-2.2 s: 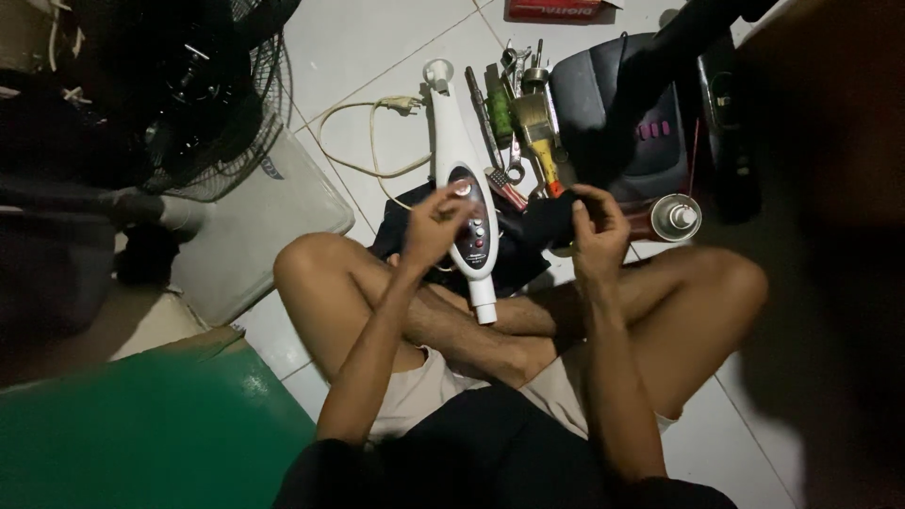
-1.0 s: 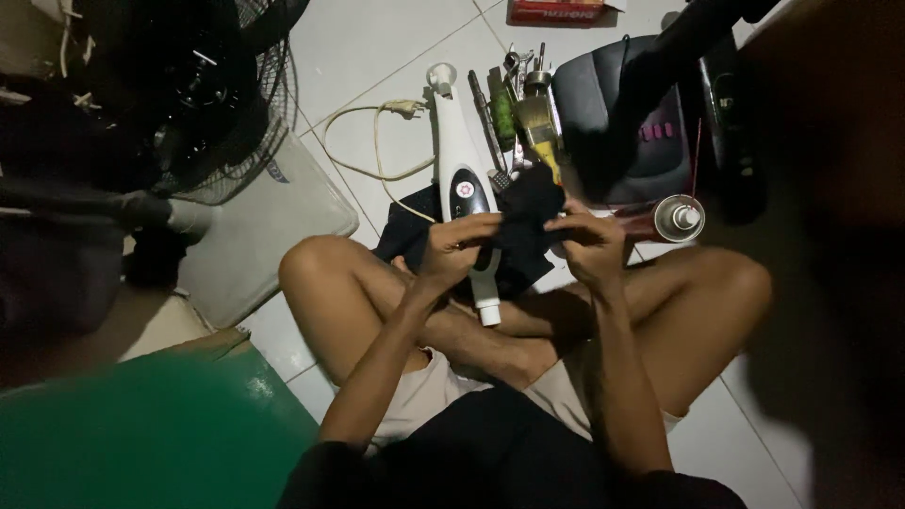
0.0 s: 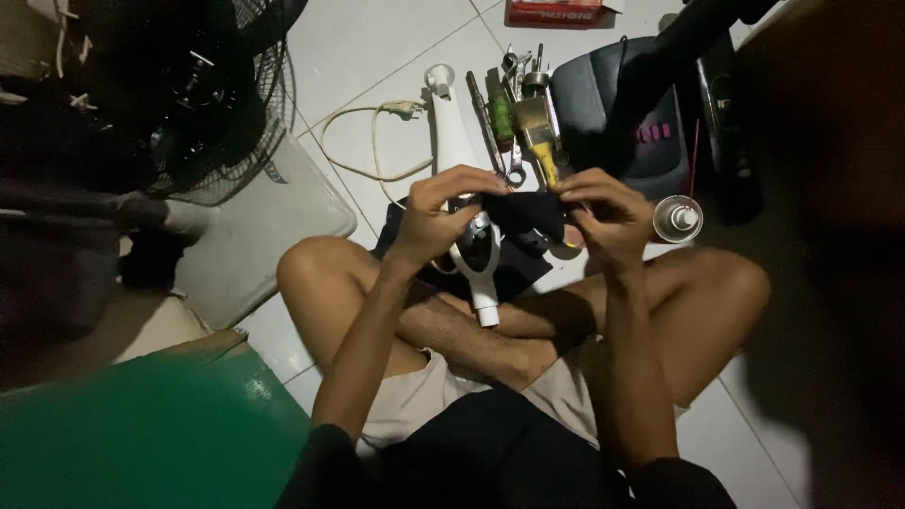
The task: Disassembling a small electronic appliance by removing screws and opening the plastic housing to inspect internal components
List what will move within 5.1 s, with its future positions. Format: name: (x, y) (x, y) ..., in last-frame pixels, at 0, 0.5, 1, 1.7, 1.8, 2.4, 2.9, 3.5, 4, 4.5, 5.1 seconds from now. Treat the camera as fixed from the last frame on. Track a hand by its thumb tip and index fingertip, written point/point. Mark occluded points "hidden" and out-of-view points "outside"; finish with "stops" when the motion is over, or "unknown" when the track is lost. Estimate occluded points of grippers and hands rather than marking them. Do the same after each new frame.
small black cloth: (526, 213) (534, 218) (532, 211) (512, 227) (510, 227) (516, 219) (507, 217) (515, 220) (501, 246) (506, 241) (497, 199)
left hand: (493, 202)/(504, 192) (495, 217)/(509, 209) (483, 216)/(501, 209) (472, 232)/(475, 219) (475, 225)/(476, 211) (497, 225)/(492, 176) (494, 230)/(474, 164) (500, 232)/(502, 222) (483, 215)/(487, 222) (506, 226)/(504, 226) (465, 188)/(479, 186)
right hand: (559, 203)/(561, 198) (577, 200)/(583, 200) (566, 201)/(570, 197) (556, 204)/(550, 203) (552, 206)/(548, 204) (555, 186)/(550, 179) (534, 205)/(537, 184) (526, 228)/(524, 216) (519, 233)/(520, 218) (523, 222)/(522, 208) (504, 230)/(512, 211)

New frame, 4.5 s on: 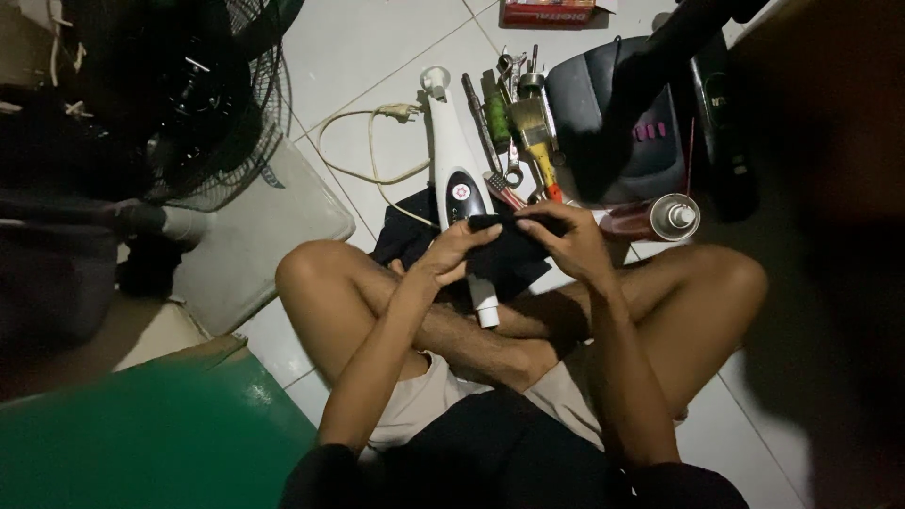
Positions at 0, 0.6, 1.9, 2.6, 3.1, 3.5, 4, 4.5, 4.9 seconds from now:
small black cloth: (503, 240) (493, 199) (462, 170) (470, 178) (481, 185) (481, 188) stops
red spray can: (659, 219) (659, 219) (677, 229) (524, 279) (527, 279) (555, 259) (558, 262) (545, 278) (602, 252)
left hand: (503, 226)/(500, 226) (461, 189)/(475, 186) (423, 155)/(451, 149) (418, 161)/(462, 168) (425, 165)/(472, 171) (429, 170)/(474, 174) (432, 170)/(476, 174) (435, 173)/(483, 180) (426, 169)/(470, 176)
right hand: (520, 222)/(518, 208) (500, 230)/(508, 211) (647, 220)/(717, 209) (504, 293)/(534, 248) (504, 289)/(534, 248) (531, 268)/(569, 231) (530, 272)/(572, 235) (520, 286)/(554, 249) (564, 252)/(619, 224)

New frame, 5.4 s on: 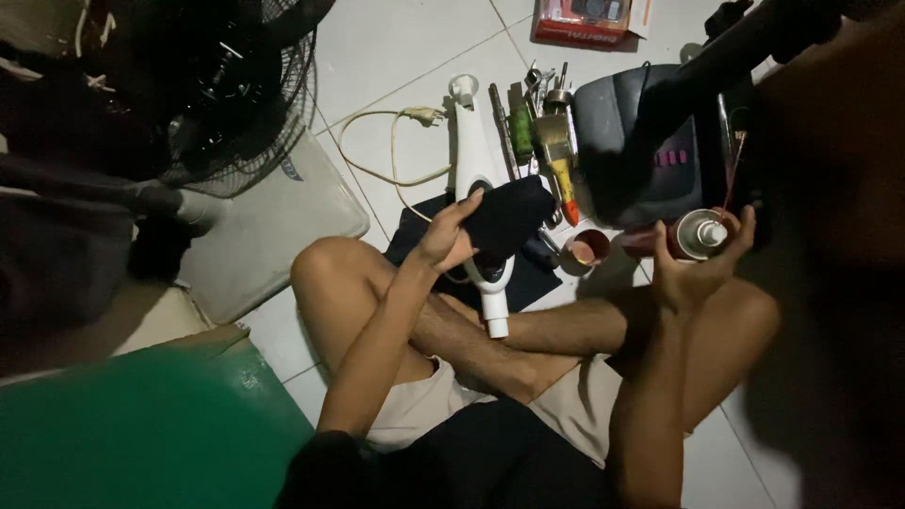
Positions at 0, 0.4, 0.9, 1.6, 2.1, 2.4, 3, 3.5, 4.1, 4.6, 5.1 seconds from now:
small black cloth: (509, 215) (508, 218) (522, 247) (517, 248) (545, 244) (527, 244) (542, 240) (588, 240) (500, 268) (500, 263) (592, 277)
red spray can: (686, 238) (672, 238) (665, 244) stops
left hand: (480, 196)/(499, 197) (478, 191)/(498, 198) (501, 216)/(518, 222) (482, 188)/(497, 208) (423, 171)/(438, 179) (445, 177)/(451, 188) (465, 184)/(487, 168) (455, 187)/(489, 187) (437, 187)/(470, 182) (441, 223)/(471, 197) (459, 197)/(483, 194)
right hand: (664, 223)/(753, 209) (648, 223)/(716, 211) (653, 239)/(745, 214) (522, 268)/(534, 254) (564, 252)/(563, 243) (533, 250)/(536, 241) (559, 260)/(549, 251) (617, 251)/(613, 237) (494, 318)/(475, 279) (488, 312)/(473, 269) (594, 324)/(626, 290)

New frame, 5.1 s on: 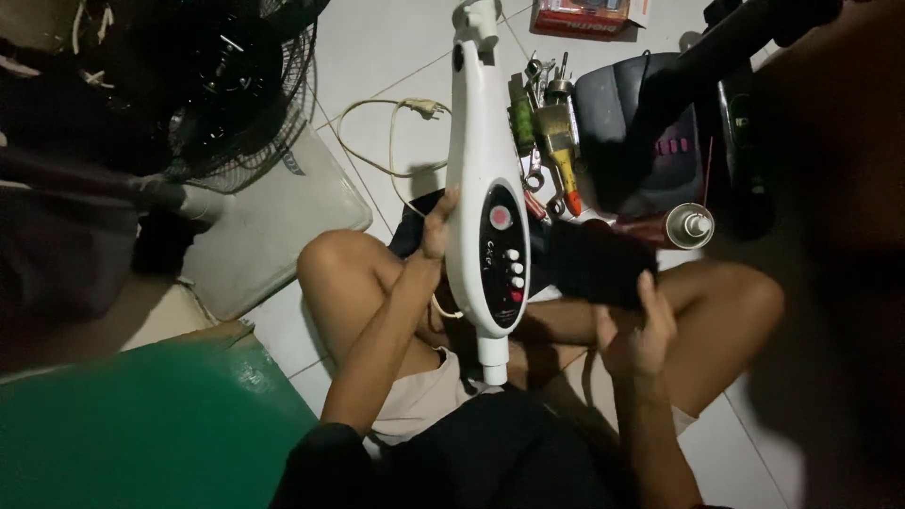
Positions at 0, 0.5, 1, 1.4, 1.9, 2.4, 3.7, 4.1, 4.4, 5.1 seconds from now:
small black cloth: (600, 264) (499, 174) (504, 228) (511, 113) (526, 107) (516, 132) (514, 152) (500, 180) (529, 100) (531, 112)
white fan control column with cord: (488, 198) (489, 200) (493, 191) (502, 202) (518, 189) (514, 175) (515, 175) (498, 175) (520, 181) (523, 184)
left hand: (467, 184)/(492, 181) (484, 207)/(493, 218) (478, 211)/(487, 201) (497, 234)/(497, 207) (487, 228)/(480, 188) (501, 227)/(482, 206) (517, 226)/(478, 137) (510, 221)/(471, 137) (525, 219)/(486, 136) (522, 219)/(486, 143)
right hand: (602, 311)/(634, 276) (495, 233)/(474, 180) (494, 276)/(475, 227) (480, 179)/(487, 115) (473, 181)/(486, 110) (480, 187)/(492, 119) (498, 187)/(530, 124) (477, 208)/(495, 156) (478, 142)/(514, 80) (494, 155)/(535, 94)

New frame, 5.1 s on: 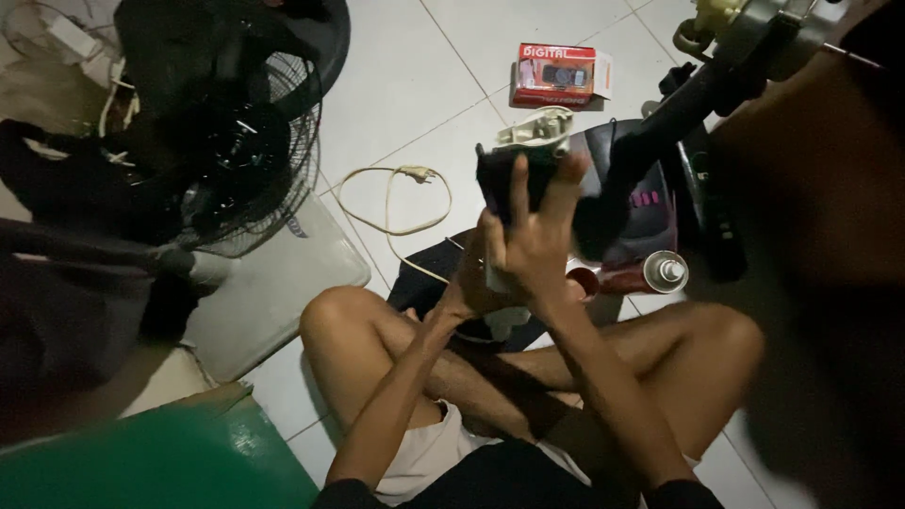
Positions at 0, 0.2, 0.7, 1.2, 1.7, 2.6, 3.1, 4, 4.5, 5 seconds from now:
small black cloth: (512, 175) (490, 251) (491, 248) (489, 197) (505, 255) (486, 197) (472, 239) (452, 177) (453, 239) (481, 278)
white fan control column with cord: (509, 238) (489, 230) (488, 227) (492, 229) (502, 225) (482, 212) (451, 195) (454, 188) (443, 184) (447, 223)
left hand: (511, 268)/(474, 202) (500, 265)/(461, 201) (491, 268)/(454, 208) (491, 266)/(457, 210) (487, 263)/(454, 210) (496, 271)/(438, 191) (447, 206)/(414, 157) (436, 195)/(416, 163) (432, 191)/(421, 167) (406, 206)/(393, 169)
right hand: (482, 212)/(513, 161) (478, 273)/(491, 226) (497, 270)/(491, 227) (482, 230)/(486, 178) (501, 285)/(493, 238) (487, 214)/(513, 157) (460, 242)/(485, 188) (426, 220)/(470, 148) (434, 263)/(468, 200) (459, 294)/(499, 249)

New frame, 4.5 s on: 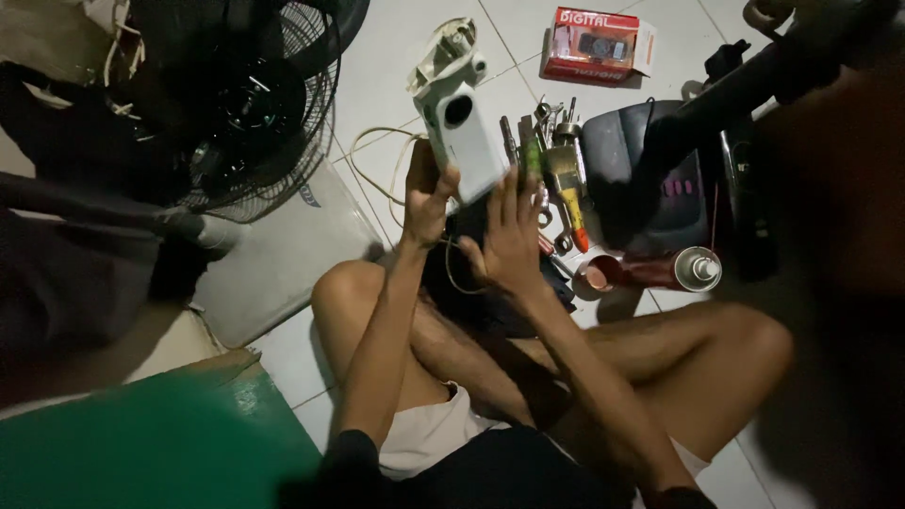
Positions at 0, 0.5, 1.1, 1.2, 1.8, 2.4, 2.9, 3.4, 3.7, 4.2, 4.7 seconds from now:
small black cloth: (478, 222) (503, 264) (498, 262) (508, 253) (503, 276) (479, 217) (509, 251) (485, 276) (477, 217) (506, 238) (512, 248)
white fan control column with cord: (474, 163) (472, 204) (440, 214) (449, 205) (453, 217) (464, 220) (475, 222) (450, 234) (458, 226) (482, 230) (487, 229)
left hand: (461, 170)/(451, 143) (431, 183)/(419, 143) (429, 218)/(393, 169) (430, 183)/(382, 162) (419, 228)/(417, 195) (455, 190)/(436, 162) (436, 189)/(425, 162) (388, 198)/(388, 168) (457, 189)/(437, 124) (468, 169)/(459, 130) (484, 188)/(467, 154)
right hand: (456, 245)/(497, 182) (479, 279)/(524, 235) (483, 272)/(515, 232) (508, 260)/(525, 236) (509, 275)/(520, 260) (471, 244)/(511, 179) (525, 238)/(515, 199) (508, 255)/(502, 216) (503, 238)/(496, 145) (527, 243)/(525, 180) (514, 253)/(527, 191)

